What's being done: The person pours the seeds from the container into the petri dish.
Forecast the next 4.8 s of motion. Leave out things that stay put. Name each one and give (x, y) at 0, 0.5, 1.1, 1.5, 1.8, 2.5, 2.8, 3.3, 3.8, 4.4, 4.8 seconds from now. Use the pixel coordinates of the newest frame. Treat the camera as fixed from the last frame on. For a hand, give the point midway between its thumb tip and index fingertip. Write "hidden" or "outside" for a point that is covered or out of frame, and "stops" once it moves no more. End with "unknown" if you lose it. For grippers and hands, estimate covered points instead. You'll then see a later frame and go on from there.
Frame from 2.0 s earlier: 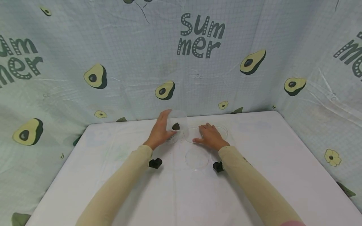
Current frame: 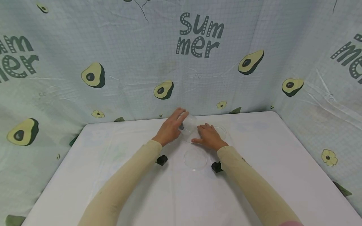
clear plastic seed container: (188, 124) (191, 124) (192, 124) (191, 124) (191, 124) (188, 122) (185, 121) (179, 121) (173, 121) (164, 122) (157, 124)
left hand: (182, 122) (184, 122) (185, 122) (185, 121) (183, 122) (180, 121) (177, 120) (172, 120) (168, 120) (160, 122) (152, 123)

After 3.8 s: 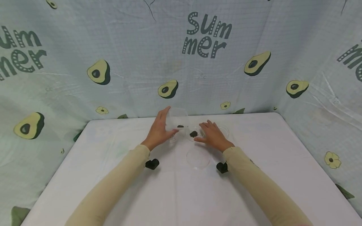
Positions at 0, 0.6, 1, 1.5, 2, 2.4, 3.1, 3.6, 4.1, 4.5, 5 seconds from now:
clear plastic seed container: (178, 120) (169, 121) (161, 122) (152, 126) (147, 128) (144, 130) (143, 132) stops
left hand: (172, 119) (164, 121) (156, 122) (148, 125) (142, 127) (139, 129) (136, 131) (138, 128) (142, 125) (146, 123) (155, 122)

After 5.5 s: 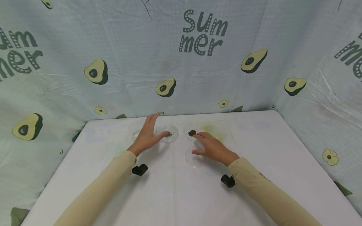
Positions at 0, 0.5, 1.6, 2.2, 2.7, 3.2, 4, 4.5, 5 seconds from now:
clear round petri dish lid: (197, 156) (197, 156) (197, 156) (197, 155) (196, 155) (196, 153) (197, 147) (197, 143) (197, 140)
left hand: (161, 122) (166, 126) (172, 131) (172, 131) (173, 131) stops
right hand: (191, 144) (190, 146) (189, 153) (191, 157) (190, 156) (191, 153) (192, 146) (192, 143) (192, 139)

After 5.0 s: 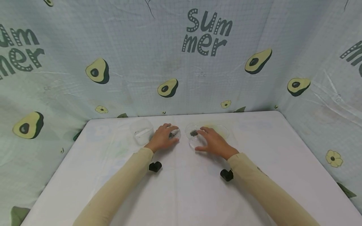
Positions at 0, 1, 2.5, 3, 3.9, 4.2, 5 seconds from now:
clear round petri dish lid: (199, 141) (197, 137) (195, 132) stops
right hand: (194, 141) (191, 137) (190, 132) (189, 133) (188, 132) (188, 133) (191, 133)

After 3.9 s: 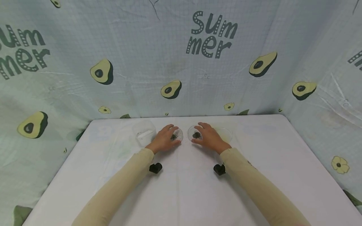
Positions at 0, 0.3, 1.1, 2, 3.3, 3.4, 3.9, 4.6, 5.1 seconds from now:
left hand: (177, 135) (178, 134) (178, 133) (171, 131) (157, 130) (156, 130) (152, 129) (148, 129) (145, 129)
right hand: (191, 134) (191, 134) (194, 134) (199, 134) (206, 135) unknown

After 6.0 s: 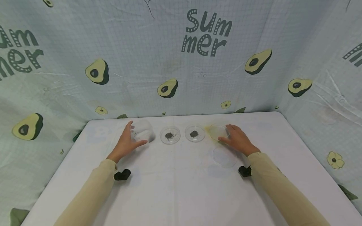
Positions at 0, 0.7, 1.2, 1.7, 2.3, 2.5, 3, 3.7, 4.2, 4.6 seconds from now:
clear plastic seed container: (143, 132) (142, 132) (142, 129) (147, 125) (155, 122) (157, 122) (165, 121) (172, 122) (176, 122) (180, 122)
left hand: (137, 130) (136, 130) (137, 127) (141, 123) (150, 123) (153, 122) (159, 121) (167, 122) (170, 121) (174, 121)

